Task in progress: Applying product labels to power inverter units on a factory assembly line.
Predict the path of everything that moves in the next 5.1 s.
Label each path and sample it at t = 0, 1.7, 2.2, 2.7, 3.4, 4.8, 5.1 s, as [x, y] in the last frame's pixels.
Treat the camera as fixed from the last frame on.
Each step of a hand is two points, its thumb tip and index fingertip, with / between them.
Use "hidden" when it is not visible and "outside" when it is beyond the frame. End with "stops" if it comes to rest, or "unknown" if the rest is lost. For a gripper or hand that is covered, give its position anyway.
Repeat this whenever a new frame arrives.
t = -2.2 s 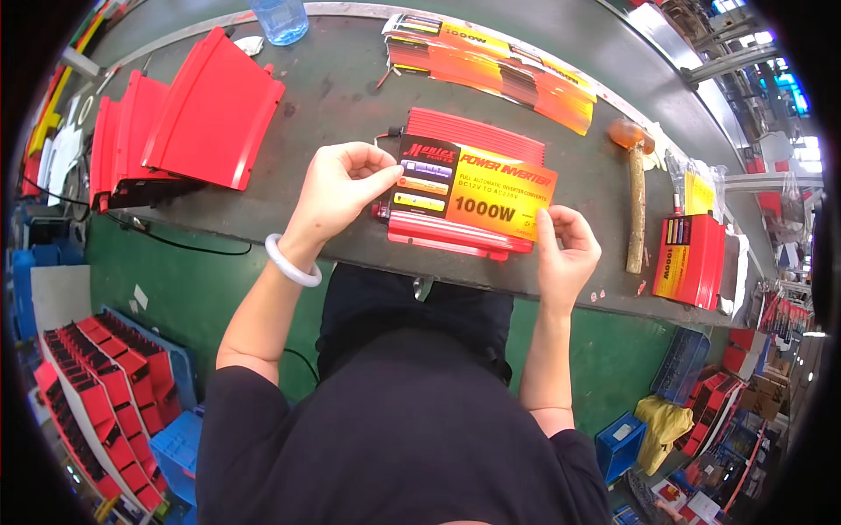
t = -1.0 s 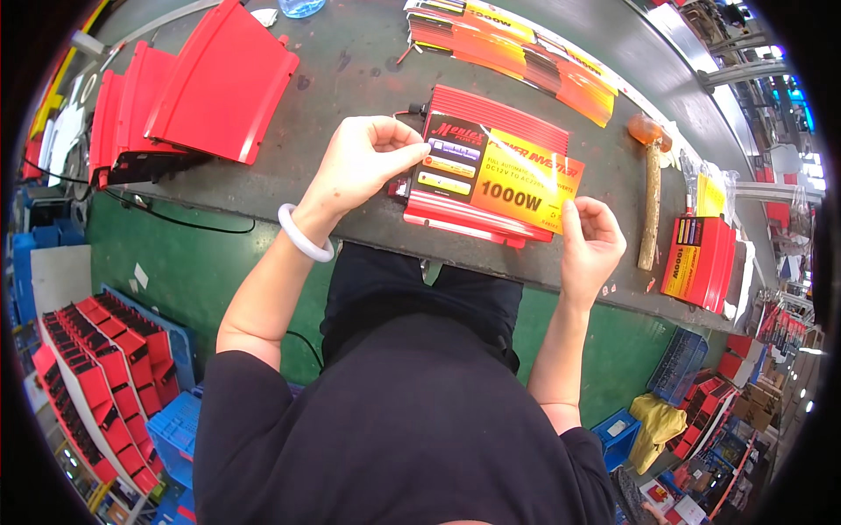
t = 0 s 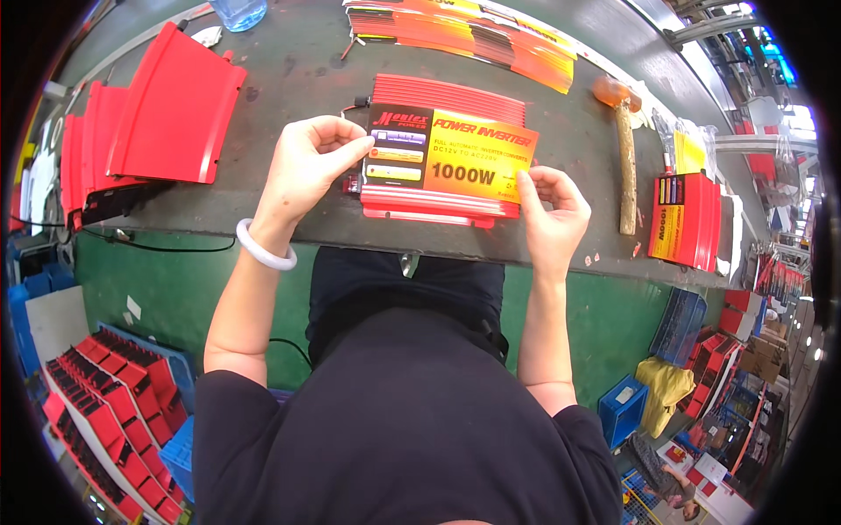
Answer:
red power inverter: [440, 150] [440, 150] [440, 150] [440, 150] [440, 150] [520, 177] [673, 197]
yellow 1000W product label: [449, 154] [439, 154] [432, 150] [440, 151] [443, 155] [492, 199] [628, 192]
left hand: [369, 142]/[366, 141] [385, 189]/[386, 129] [386, 185]/[379, 114] [415, 189]/[395, 119] [565, 304]/[585, 225] [448, 100]/[462, 87] [557, 137]/[559, 110]
right hand: [522, 176]/[526, 174] [500, 178]/[523, 148] [432, 208]/[472, 132] [469, 221]/[522, 169] [476, 228]/[511, 163] [543, 227]/[566, 179] [648, 247]/[685, 249]

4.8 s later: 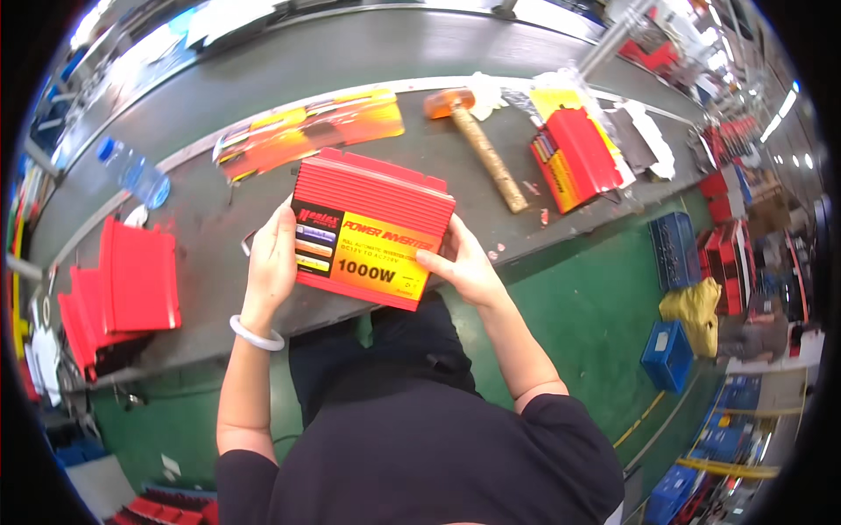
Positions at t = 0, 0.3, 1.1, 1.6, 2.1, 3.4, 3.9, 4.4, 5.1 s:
red power inverter: [371, 228] [530, 153] [544, 152] stops
yellow 1000W product label: [364, 256] [492, 178] [519, 166] stops
red power inverter: [139, 276] [139, 276] [139, 276] [133, 285] [140, 276] [325, 240] stops
label backing sheet: hidden hidden hidden hidden hidden hidden [303, 121] [313, 117] [327, 116]
left hand: [288, 205]/[305, 187] [386, 180]/[386, 156] [309, 248]/[296, 210] [148, 332]/[128, 338] [161, 330]/[143, 324] [277, 270]/[269, 244] [236, 253]/[232, 229] [201, 172]/[220, 165] [234, 161]/[253, 157]
right hand: [415, 254]/[424, 205] [538, 210]/[581, 186] [539, 189]/[581, 184] [422, 166]/[429, 150] [246, 265]/[231, 228] [380, 203]/[374, 202] [298, 125]/[299, 119] [298, 136]/[303, 134] [324, 120]/[325, 115]

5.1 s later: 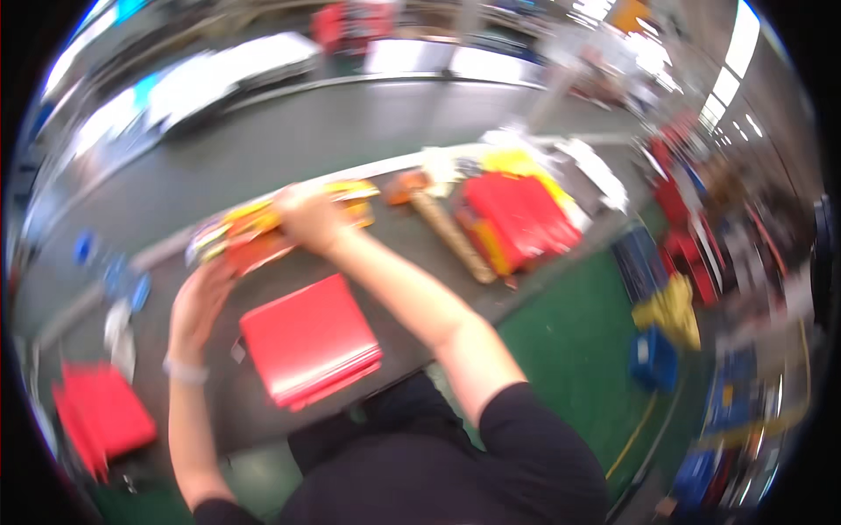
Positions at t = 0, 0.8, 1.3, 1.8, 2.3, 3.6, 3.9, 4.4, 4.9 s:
yellow 1000W product label: [250, 226] [236, 235] [227, 263] [241, 246] [244, 237] [256, 286] [258, 291] [278, 308] [304, 326]
label backing sheet: [289, 213] [291, 209] [287, 221] [292, 211] [297, 205] [256, 236] [252, 233] [251, 257] [251, 257]
left hand: [205, 266]/[222, 259] [210, 277]/[214, 271] [234, 287]/[237, 279] [241, 280]/[245, 273] [222, 278]/[227, 280] [209, 302]/[212, 279] [194, 316]/[193, 290] [217, 347]/[216, 335] [244, 359]/[244, 352]
right hand: [287, 217]/[287, 211] [290, 221]/[283, 210] [242, 279]/[240, 270] [250, 277]/[252, 271] [278, 200]/[269, 202] [296, 251]/[293, 228] [310, 270]/[301, 257] [349, 293]/[349, 286] [373, 302]/[376, 297]

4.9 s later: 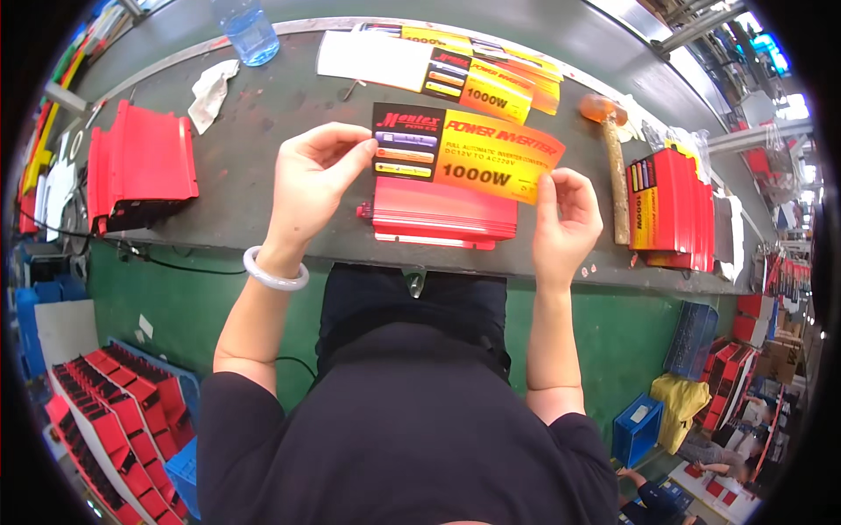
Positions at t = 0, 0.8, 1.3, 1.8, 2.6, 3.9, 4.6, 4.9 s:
yellow 1000W product label: [464, 152] [456, 175] [456, 182] stops
left hand: [372, 146]/[376, 141] [381, 169]/[364, 127] [381, 176]/[369, 130] stops
right hand: [542, 178]/[548, 175] [523, 197]/[543, 182] [523, 197]/[541, 179] unknown

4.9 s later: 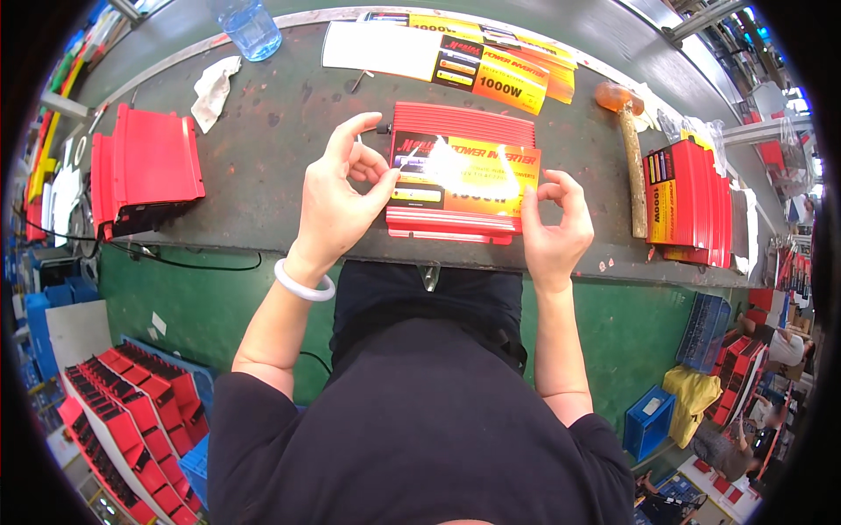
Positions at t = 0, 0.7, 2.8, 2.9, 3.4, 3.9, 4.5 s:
right hand: [533, 195]/[547, 175] [531, 195]/[551, 174] [487, 225]/[531, 162] [546, 217]/[589, 178] [493, 231]/[535, 180] [494, 240]/[516, 191] [466, 227]/[484, 180]

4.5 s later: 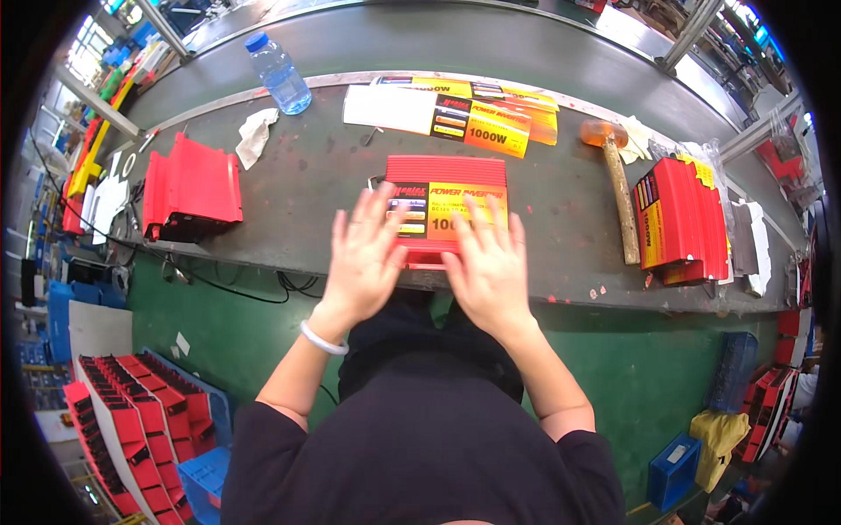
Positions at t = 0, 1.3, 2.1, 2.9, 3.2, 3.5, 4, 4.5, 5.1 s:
red power inverter: [445, 210] [562, 232] [657, 255] [655, 217] [642, 204] stops
yellow 1000W product label: [445, 211] [532, 251] [620, 253] [625, 217] [615, 207] stops
red power inverter: [204, 185] [204, 185] [204, 185] [204, 185] [196, 199] [207, 188] [214, 161] [381, 195] [449, 212]
wooden-handled orange mallet: [618, 179] [618, 179] [588, 171] stops
left hand: [403, 248]/[400, 202] [509, 159]/[524, 158] [572, 193]/[590, 196] [290, 143]/[261, 115] [186, 216]/[152, 240] [204, 209]/[187, 222] [219, 217]/[214, 200] [235, 196]/[234, 176] [423, 126]/[425, 84]
right hand: [449, 254]/[464, 213] [577, 284]/[611, 248] [634, 301]/[680, 301] [643, 255]/[674, 263] [610, 222]/[622, 218] [383, 176]/[379, 143] [223, 197]/[233, 155] [439, 164]/[432, 151] [498, 192]/[505, 188]

